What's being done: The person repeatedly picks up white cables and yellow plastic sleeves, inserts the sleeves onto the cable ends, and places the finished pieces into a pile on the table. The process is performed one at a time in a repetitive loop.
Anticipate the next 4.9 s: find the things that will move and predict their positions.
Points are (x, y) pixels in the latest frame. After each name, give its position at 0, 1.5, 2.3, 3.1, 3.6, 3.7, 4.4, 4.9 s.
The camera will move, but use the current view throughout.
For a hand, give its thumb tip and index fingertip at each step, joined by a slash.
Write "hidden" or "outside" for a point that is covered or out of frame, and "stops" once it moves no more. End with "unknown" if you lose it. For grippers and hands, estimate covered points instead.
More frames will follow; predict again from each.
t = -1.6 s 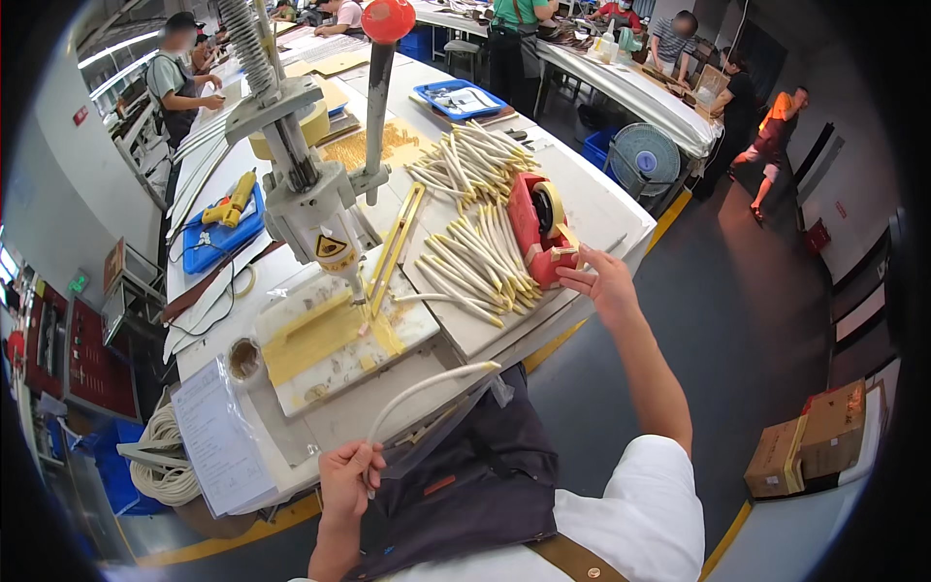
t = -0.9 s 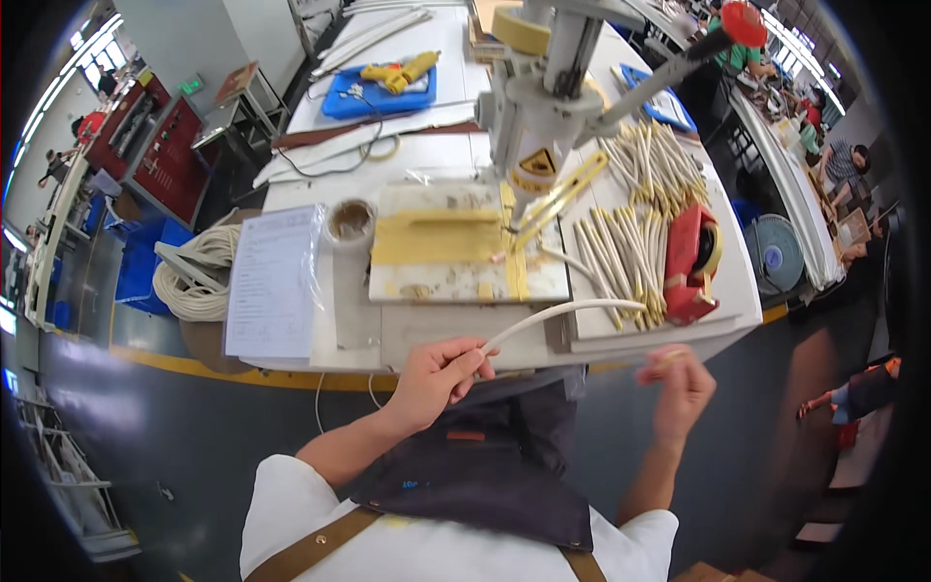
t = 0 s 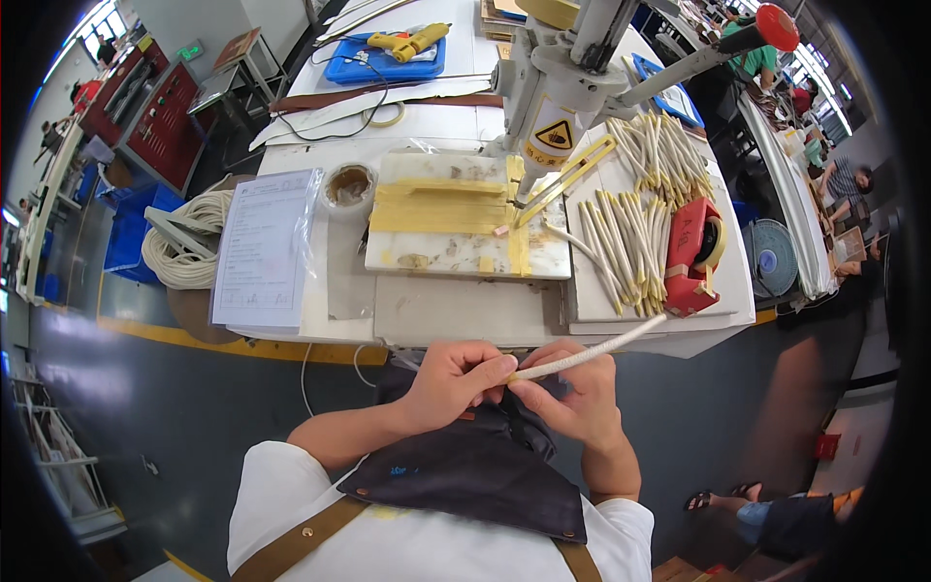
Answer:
long white cord: (570, 361) (581, 364) (574, 329) (519, 250) (497, 226) stops
piece of yellow tape: (514, 378) (538, 376) (534, 352) (502, 257) (507, 220) (507, 221) hidden hidden
left hand: (506, 368)/(511, 378) (518, 385)/(527, 365) (529, 370)/(527, 354) (466, 285)/(462, 273) (468, 254)/(469, 246) (466, 255)/(468, 247) (467, 257)/(473, 249) (473, 253)/(481, 242)
right hand: (512, 383)/(525, 373) (537, 389)/(539, 367) (535, 357)/(530, 350) (581, 205)/(569, 209) (546, 179)/(564, 187) (545, 179)/(563, 188) (548, 189)/(562, 190) (548, 195)/(564, 190)

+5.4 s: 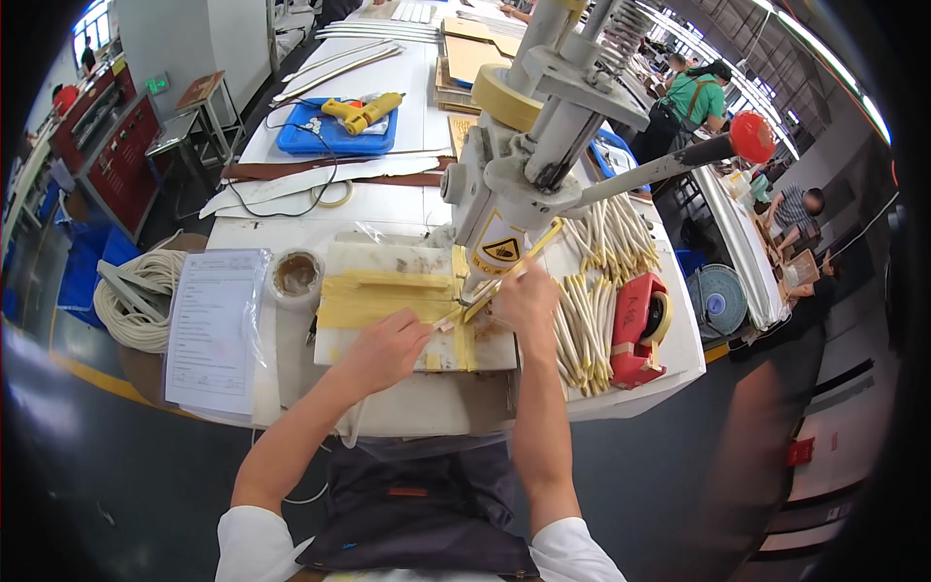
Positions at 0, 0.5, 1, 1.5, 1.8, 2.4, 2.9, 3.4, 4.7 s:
long white cord: (448, 317) (442, 321) (438, 322) (408, 306) (407, 309) (409, 302) (375, 312) (426, 450) (425, 460)
press lever with red knob: (663, 169) (650, 195) (622, 280) (660, 167) stops
short white cord with yellow tips: hidden hidden hidden (518, 274) (530, 252) (534, 251) (530, 274) (511, 424) (506, 412)
left hand: (426, 340)/(428, 335) (427, 339)/(430, 334) (423, 334)/(426, 322) (411, 318)/(406, 307) (409, 318)/(402, 311) (402, 312)/(396, 307) (386, 315)/(383, 312) (462, 471)/(475, 455) (458, 476)/(457, 478)
right hand: (512, 267)/(522, 266) (795, 149)/(757, 149) (704, 395)/(672, 385) (583, 245)/(597, 223) (478, 308)/(467, 295) (473, 311)/(464, 300) (484, 318)/(481, 315) (516, 382)/(527, 366) (546, 353)/(527, 340)

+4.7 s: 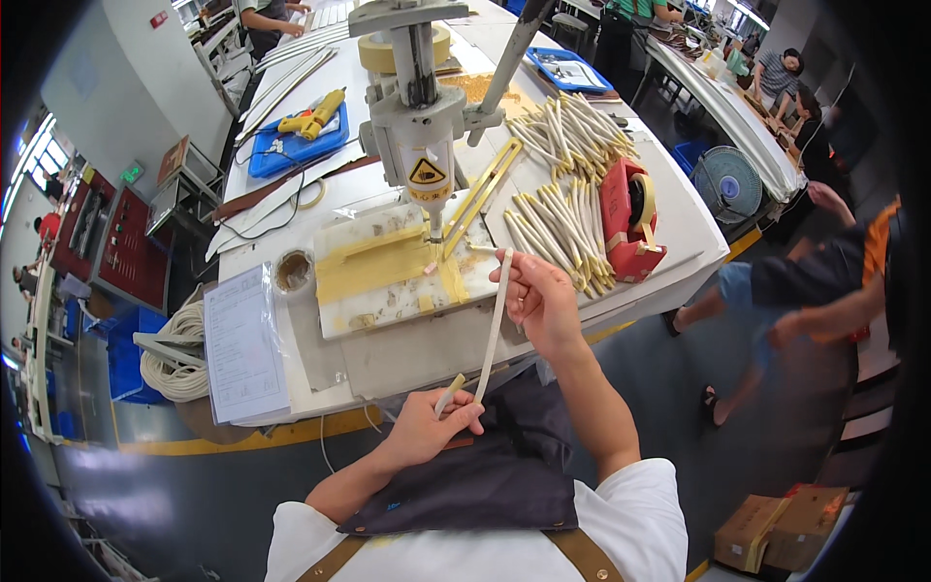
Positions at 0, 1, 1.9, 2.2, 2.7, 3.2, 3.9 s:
long white cord: (444, 400) (421, 384) (347, 333) (351, 303) (362, 299) (368, 295) (367, 291)
short white cord with yellow tips: (495, 327) (566, 233) hidden hidden hidden hidden hidden
left hand: (478, 408)/(480, 412) (430, 391)/(444, 381) (263, 371)/(260, 359) (301, 332)/(298, 326) (315, 324)/(314, 317) (315, 321)/(313, 315) (310, 320)/(311, 317)
right hand: (522, 261)/(502, 255) (546, 224)/(546, 212) (459, 306)/(457, 299) (434, 287)/(433, 275) (437, 288)/(436, 275) (480, 281)/(476, 264) (647, 224)/(646, 241)

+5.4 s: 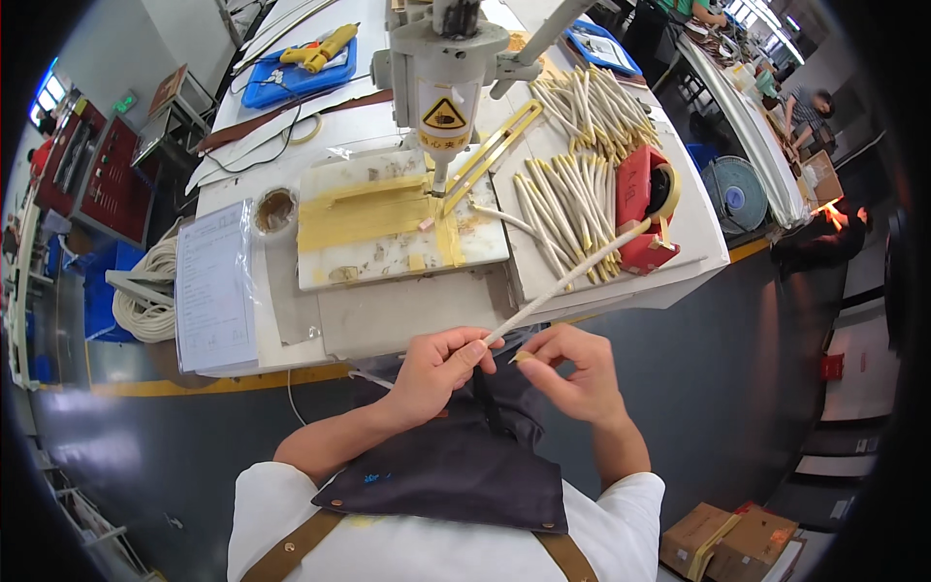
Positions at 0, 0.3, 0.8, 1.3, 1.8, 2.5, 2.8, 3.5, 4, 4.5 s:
long white cord: (545, 297) (548, 305) (562, 324) (577, 352) (578, 354) (571, 372) (570, 361) (577, 375) (551, 354) (544, 348)
piece of yellow tape: (518, 356) (504, 348) (502, 370) (523, 384) (513, 382) (502, 380) (503, 374) (506, 395) (505, 373) (490, 362)
left hand: (480, 345)/(498, 343) (486, 354)/(499, 340) (491, 361)/(494, 373) (518, 409)/(514, 416) (504, 398)/(513, 383) (489, 389)/(495, 382) (497, 386)/(498, 370) (494, 388)/(498, 417) (469, 386)/(484, 359) (478, 375)/(477, 364)
right hand: (530, 360)/(541, 366) (507, 351)/(526, 360) (508, 371)/(527, 362) (520, 363)/(522, 361) (525, 386)/(514, 356) (510, 382)/(509, 372) (510, 383)/(505, 370) (510, 383)/(513, 370) (536, 374)/(500, 352) (493, 366)/(488, 354)

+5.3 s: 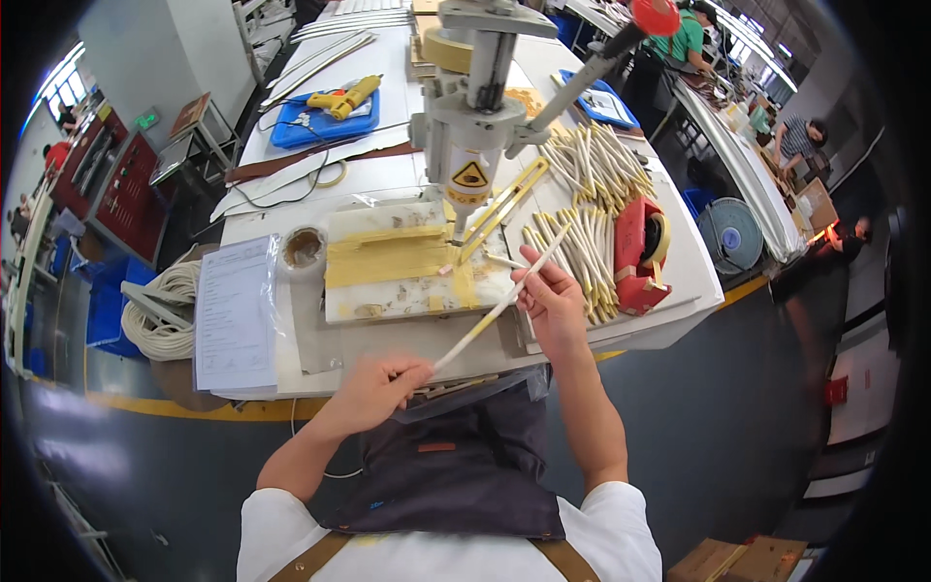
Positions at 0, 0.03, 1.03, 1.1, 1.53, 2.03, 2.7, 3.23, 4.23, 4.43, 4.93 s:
long white cord: (487, 320) (483, 312) (431, 278) (432, 278) (436, 277) (439, 273) (436, 268) (437, 271) (408, 260) (404, 261) (406, 254)
press lever with red knob: (594, 71) (594, 71) (594, 71) (594, 71) (594, 71) (594, 71) (594, 71) (583, 110) (589, 69) stops
piece of yellow tape: (479, 327) (472, 322) (451, 262) (452, 261) hidden hidden hidden hidden hidden hidden hidden
left hand: (427, 372)/(432, 377) (425, 365)/(428, 367) (412, 303)/(411, 291) (411, 304)/(411, 290) (417, 298)/(419, 289) (418, 296)/(420, 287) (418, 291)/(420, 284) (421, 293)/(424, 282) (415, 276)/(405, 276) (409, 274)/(400, 276) (402, 275)/(400, 275)
right hand: (528, 276)/(521, 251) (524, 268)/(520, 245) (481, 234)/(491, 219) (482, 234)/(490, 218) (485, 232)/(491, 221) (484, 230)/(485, 220) (693, 43)/(645, 20) (714, 62)/(674, 79) (505, 250)/(498, 231) (475, 258)/(464, 243) (490, 257)/(484, 252)

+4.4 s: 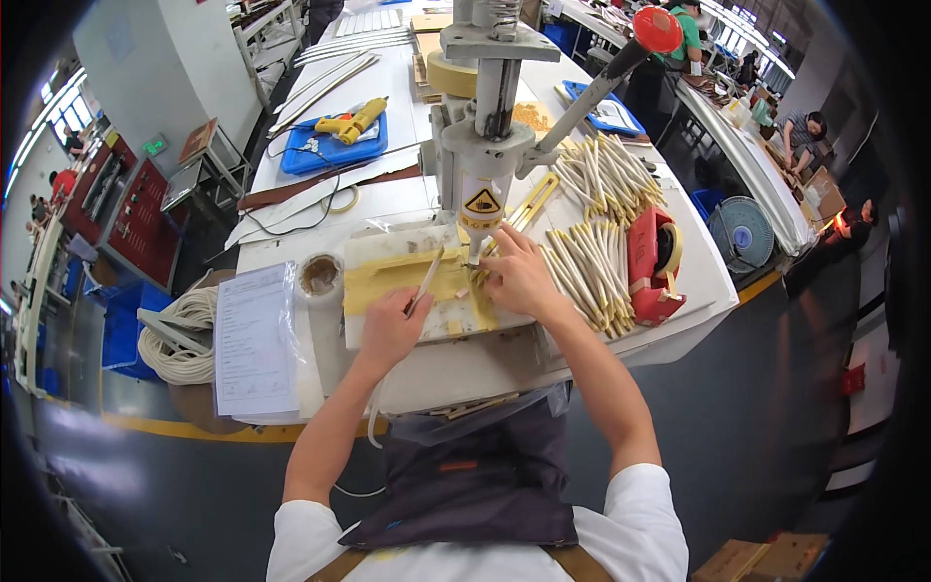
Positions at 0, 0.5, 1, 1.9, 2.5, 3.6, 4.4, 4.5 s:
long white cord: (423, 285) (425, 278) (432, 281) (381, 316) (392, 316) (394, 311) (518, 352) (515, 348)
short white cord with yellow tips: (519, 215) (519, 240) (598, 266) hidden hidden hidden hidden hidden
left hand: (428, 298)/(419, 299) (421, 298)/(419, 299) (425, 304)/(428, 299) (327, 331)/(323, 323) (342, 334)/(341, 322) (336, 328)/(338, 321) (450, 399)/(460, 406) (452, 390)/(462, 398)
right hand: (493, 278)/(482, 265) (508, 278)/(502, 273) (605, 304)/(605, 297) (454, 313)/(461, 306) (458, 314)/(465, 307) (604, 283)/(611, 264) (688, 291)/(674, 289) (677, 304)/(665, 303)

